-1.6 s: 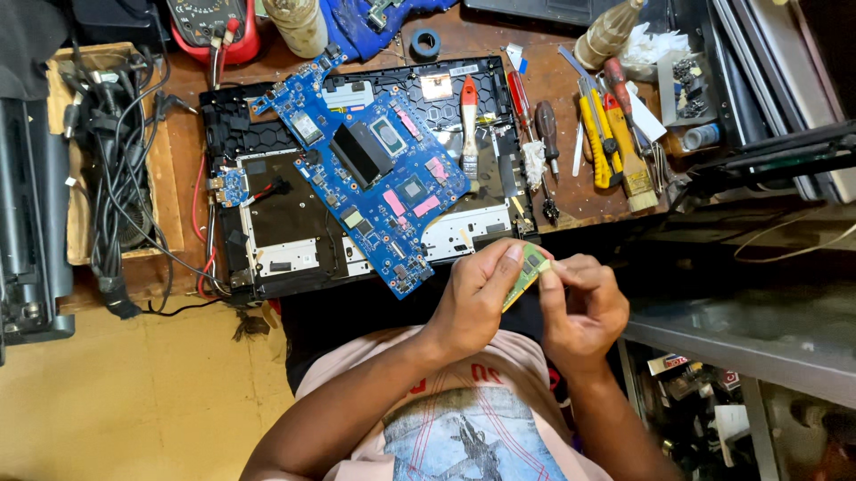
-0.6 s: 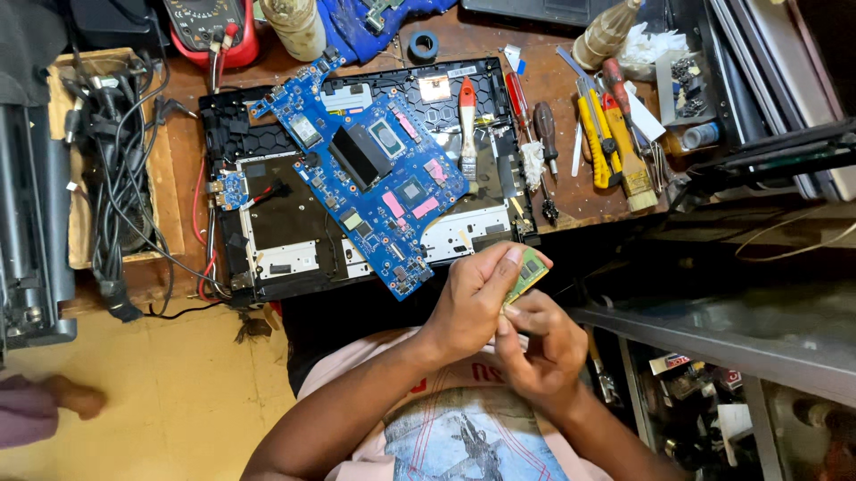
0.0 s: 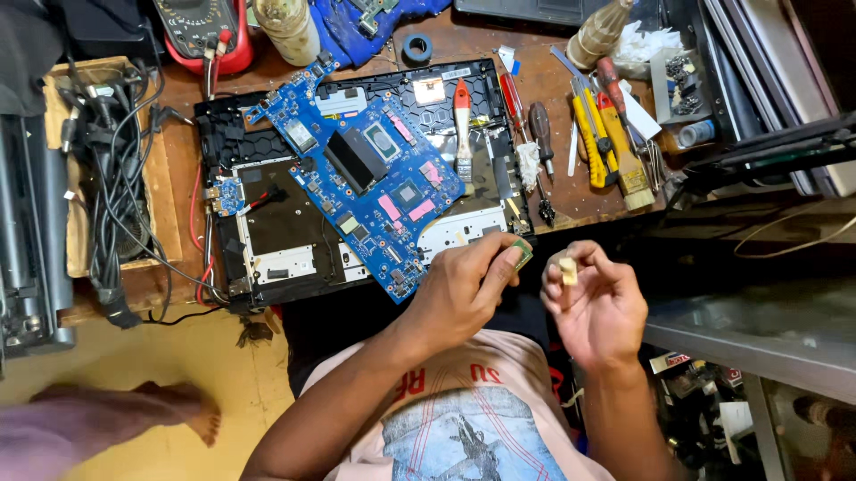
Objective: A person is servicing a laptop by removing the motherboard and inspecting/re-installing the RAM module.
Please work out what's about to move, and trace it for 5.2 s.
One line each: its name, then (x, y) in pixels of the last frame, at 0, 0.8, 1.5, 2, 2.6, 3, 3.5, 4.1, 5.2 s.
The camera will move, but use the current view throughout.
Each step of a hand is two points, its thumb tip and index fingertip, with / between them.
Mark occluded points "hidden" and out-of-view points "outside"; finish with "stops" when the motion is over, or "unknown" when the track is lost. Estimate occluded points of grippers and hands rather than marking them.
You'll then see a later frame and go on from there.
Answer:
green RAM module: (519, 255) (534, 254) (502, 261) (496, 264) (500, 267) (498, 268) (504, 271) (508, 273) (513, 270)
small pale yellow eraser: (568, 271) (557, 273) (546, 275) (548, 266) (515, 262) (512, 259) (516, 266) (526, 266) hidden
left hand: (513, 251)/(527, 255) (527, 250)/(554, 237) (500, 238)/(524, 238) (488, 240)/(513, 231) (493, 248)/(517, 239) (485, 241)/(518, 239) (494, 240)/(529, 244) (501, 247)/(534, 253) (502, 249)/(531, 258)
right hand: (602, 258)/(571, 255) (544, 281)/(533, 268) (534, 288)/(541, 263) (538, 275)/(539, 239) (520, 267)/(520, 247) (517, 263)/(518, 246) (516, 271)/(522, 259) (522, 270)/(529, 264) (503, 309)/(509, 307)

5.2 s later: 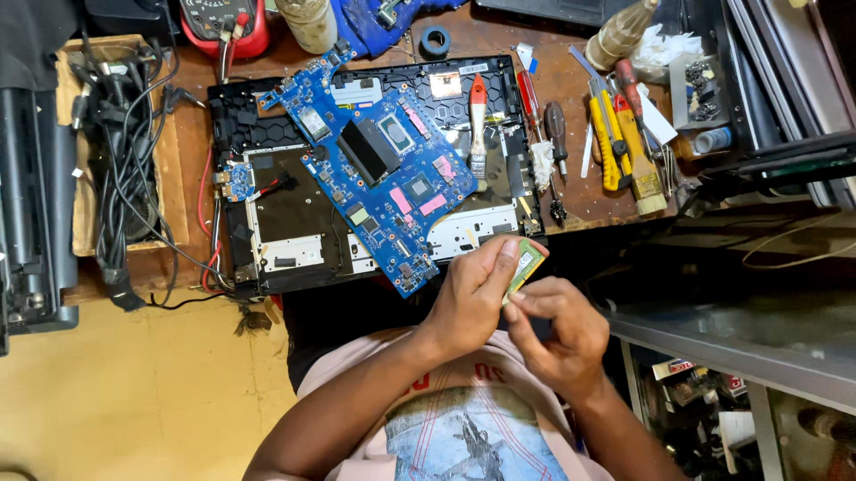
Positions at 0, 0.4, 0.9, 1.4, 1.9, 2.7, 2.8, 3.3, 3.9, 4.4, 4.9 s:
green RAM module: (523, 267) (524, 271) (521, 270) (520, 272) (517, 275) (514, 273) (516, 273) (519, 267) (520, 268) (515, 271) (504, 254)
left hand: (514, 246)/(541, 256) (513, 242)/(547, 247) (507, 240)/(542, 246) (506, 244)/(541, 251) (509, 247)/(542, 254) (504, 247)/(539, 254) (508, 246)/(543, 253) (509, 239)/(543, 245) (509, 240)/(545, 245) (505, 247)/(535, 246) (498, 248)/(499, 254)
right hand: (511, 307)/(517, 305) (529, 282)/(534, 282) (517, 294)/(524, 296) (511, 302)/(518, 304) (537, 268)/(544, 270) (524, 281)/(533, 287) (537, 269)/(543, 275) (527, 278)/(534, 280) (534, 273)/(539, 275) (589, 240)/(588, 241) (573, 249)/(574, 269)

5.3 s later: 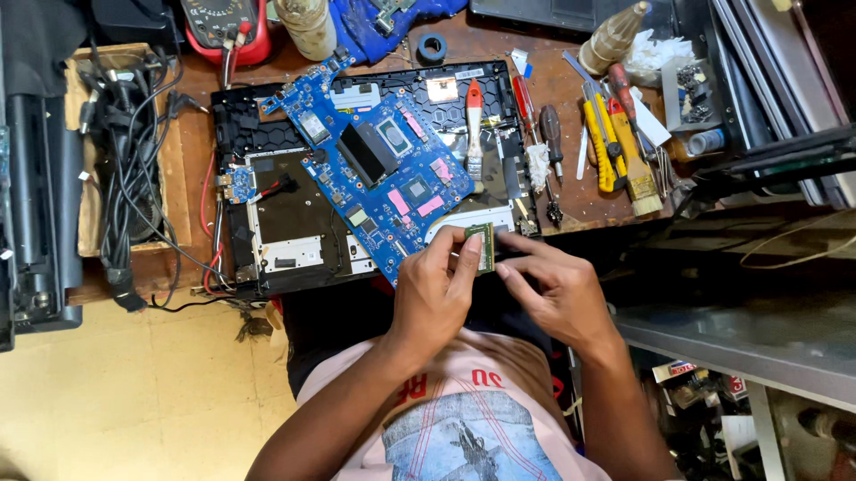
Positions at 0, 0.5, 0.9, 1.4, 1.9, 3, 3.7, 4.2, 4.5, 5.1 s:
green RAM module: (480, 249) (475, 241) (461, 232) (478, 244) (508, 273) (446, 214) (498, 266) (427, 239) (455, 167) (396, 146)
left hand: (475, 243)/(474, 251) (468, 233)/(472, 241) (451, 225)/(457, 231) (471, 233)/(472, 238) (506, 269)/(503, 271) (434, 216)/(446, 206) (491, 266)/(489, 261) (415, 238)/(417, 217) (289, 205)/(331, 240) (367, 146)/(340, 152)
right hand: (497, 270)/(491, 271) (530, 244)/(514, 218) (518, 244)/(497, 224) (519, 254)/(520, 276) (529, 282)/(510, 293) (638, 108)/(599, 126) (529, 259)/(513, 237) (439, 245)/(423, 225) (464, 171)/(461, 159) (402, 146)/(404, 134)

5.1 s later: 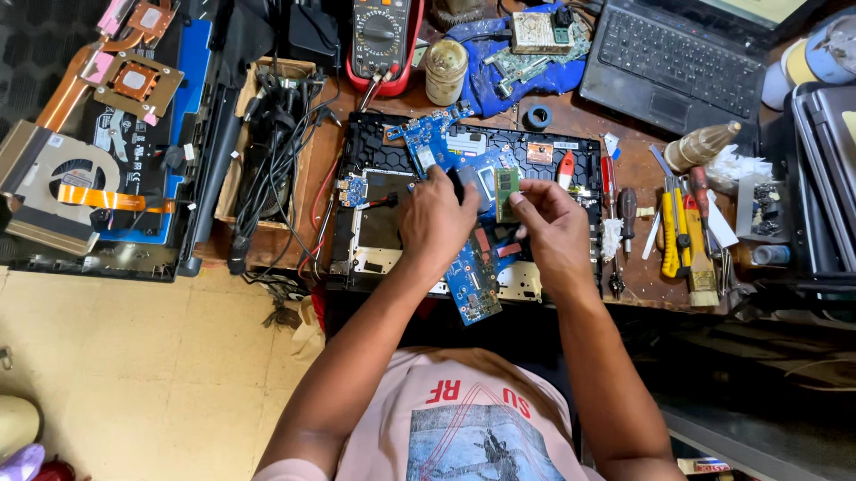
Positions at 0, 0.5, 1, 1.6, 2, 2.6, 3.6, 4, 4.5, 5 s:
green RAM module: (507, 194) (477, 187) (464, 191) (462, 191) (463, 190) (460, 190) hidden hidden hidden (473, 209)
left hand: (474, 187)/(447, 186) (447, 199)/(438, 207) (443, 198)/(439, 206) (442, 197)/(438, 205) (443, 197)/(439, 206) (442, 195)/(442, 201) (428, 198)/(432, 193) (427, 214)/(401, 205) (430, 180)/(435, 184) (452, 201)/(462, 202)
right hand: (513, 196)/(515, 186) (483, 191)/(486, 178) (475, 189)/(473, 176) (476, 187)/(474, 176) (473, 188)/(473, 179) (470, 188)/(468, 181) (462, 189)/(466, 181) (492, 175)/(510, 173) (526, 172)/(542, 148) (489, 223)/(497, 201)

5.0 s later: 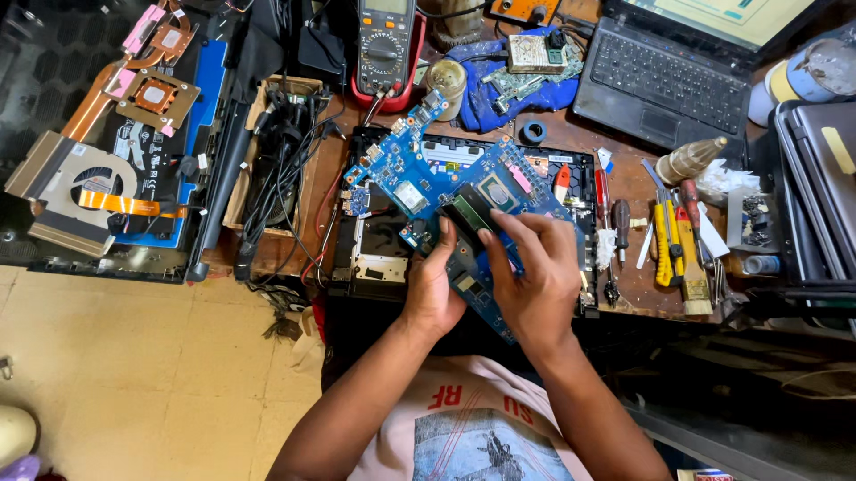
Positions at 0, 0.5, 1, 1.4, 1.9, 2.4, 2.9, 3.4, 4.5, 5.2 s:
blue laptop motherboard: (467, 214) (472, 218) (481, 226) (476, 224) (463, 220) (458, 217) (443, 203) (467, 200) (445, 202) (446, 227)
left hand: (452, 211)/(461, 212) (468, 233)/(461, 220) (476, 240)/(466, 222) (474, 243)/(457, 221) (474, 242)/(455, 216) (451, 237)/(436, 226) (430, 215)/(419, 227) (343, 236)/(427, 214) (388, 244)/(404, 231) (306, 255)/(370, 228)
right hand: (487, 232)/(495, 210) (483, 240)/(483, 231) (499, 244)/(490, 243) (507, 251)/(485, 241) (509, 253)/(489, 230) (597, 230)/(597, 203) (479, 284)/(517, 242) (529, 247)/(546, 220) (510, 245)/(530, 214) (528, 208)/(522, 204)

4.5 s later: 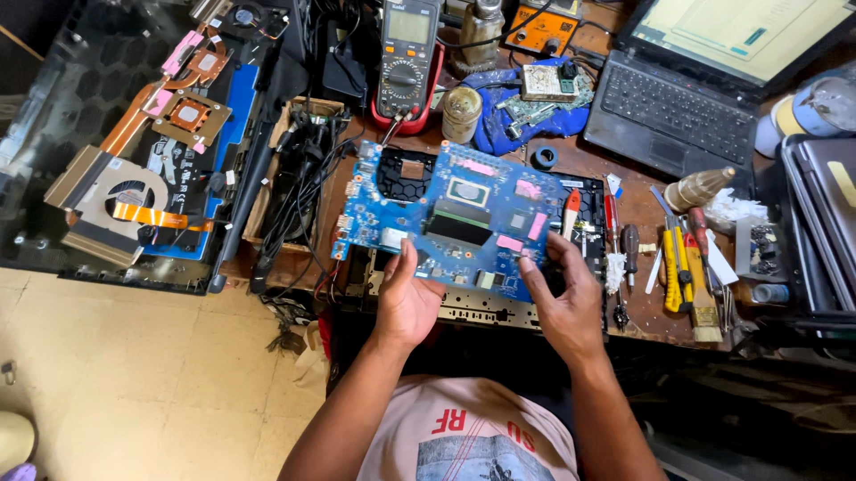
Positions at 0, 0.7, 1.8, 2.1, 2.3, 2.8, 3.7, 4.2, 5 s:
blue laptop motherboard: (460, 220) (463, 244) (491, 251) (476, 248) (403, 220) (382, 213) (415, 221) (390, 228) (379, 227)
red-handled paintbrush: (570, 218) (570, 218) (570, 218) (570, 218) (570, 218) (573, 230) (641, 252) stops
left hand: (402, 259)/(418, 247) (326, 267)/(388, 243) (463, 303)/(469, 298) (466, 297)/(478, 277) (384, 272)/(393, 252) (361, 245)/(377, 220) (363, 225)/(404, 199) (337, 237)/(379, 211) (323, 236)/(366, 209)
right hand: (525, 264)/(545, 234) (543, 229)/(537, 224) (491, 275)/(575, 225) (506, 263)/(566, 220) (582, 236)/(586, 224) (556, 256)/(576, 250) (507, 282)/(504, 259) (476, 250)/(476, 227) (496, 294)/(497, 260)

